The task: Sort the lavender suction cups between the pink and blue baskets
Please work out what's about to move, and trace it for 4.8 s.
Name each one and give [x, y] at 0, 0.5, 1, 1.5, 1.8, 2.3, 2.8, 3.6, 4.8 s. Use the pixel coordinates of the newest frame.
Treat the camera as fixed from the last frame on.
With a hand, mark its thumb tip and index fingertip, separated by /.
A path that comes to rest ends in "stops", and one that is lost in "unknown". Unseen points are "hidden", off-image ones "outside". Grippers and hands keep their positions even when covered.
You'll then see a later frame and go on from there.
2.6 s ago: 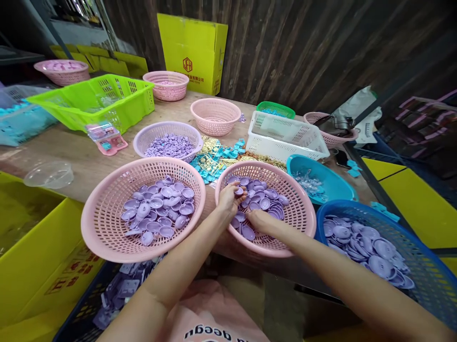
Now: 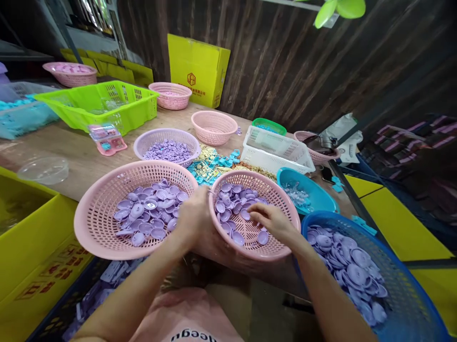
left hand: [202, 201]/[209, 195] [233, 226]/[241, 229] [244, 234]/[245, 234] [250, 216]/[260, 216] [250, 214]/[258, 217] [247, 214]/[255, 214] [240, 218]/[243, 217] [220, 204]/[222, 188] [248, 210]/[253, 210]
right hand: [249, 218]/[245, 220] [254, 247]/[252, 249] [260, 237]/[254, 242] [267, 219]/[266, 215] [261, 215]/[259, 215] [258, 215]/[255, 219] [251, 216]/[251, 225] [246, 226]/[241, 229] [258, 204]/[256, 205]

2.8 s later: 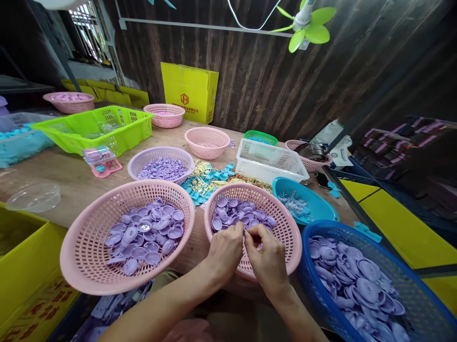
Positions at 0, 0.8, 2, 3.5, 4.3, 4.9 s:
lavender suction cup: hidden hidden [246, 219] [246, 231] [240, 226] [240, 228]
left hand: [237, 234]/[241, 233] [216, 220]/[217, 203] [246, 225]/[251, 224] [250, 237]/[258, 237] [238, 230]/[245, 226] [237, 232]/[244, 234]
right hand: [248, 232]/[248, 242] [245, 242]/[241, 245] [255, 218]/[253, 219] [254, 227]/[254, 228] [244, 231]/[241, 232] [245, 232]/[242, 232]

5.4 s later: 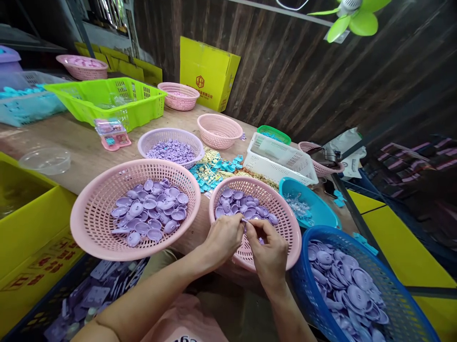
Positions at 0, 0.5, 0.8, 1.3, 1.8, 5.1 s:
left hand: [240, 224]/[243, 228] [238, 225]/[239, 227] [235, 229]/[237, 231] [182, 195]/[179, 178] [221, 211]/[227, 205] [231, 228]/[236, 231]
right hand: [248, 224]/[246, 227] [247, 225]/[245, 230] [242, 228]/[239, 233] [233, 231]/[233, 225] [260, 233]/[250, 233] [240, 234]/[233, 236]

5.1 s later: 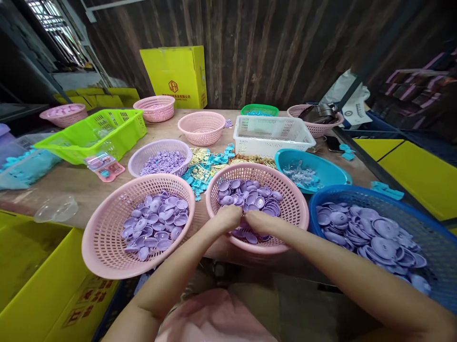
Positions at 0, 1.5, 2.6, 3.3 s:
lavender suction cup: hidden [233, 195] [252, 210] [248, 210]
left hand: [237, 218]/[242, 219] [240, 198]/[241, 194] [248, 213]/[255, 212] [243, 213]/[250, 214]
right hand: [249, 221]/[243, 224] [256, 228]/[253, 231] [254, 207]/[258, 214] [252, 212]/[253, 222]

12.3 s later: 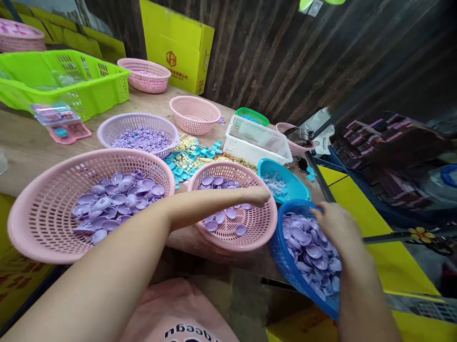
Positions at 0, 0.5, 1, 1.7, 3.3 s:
right hand: [312, 209]/[311, 210] [247, 223]/[242, 224] [220, 223]/[220, 229] [269, 218]/[268, 218] [241, 203]/[237, 204]

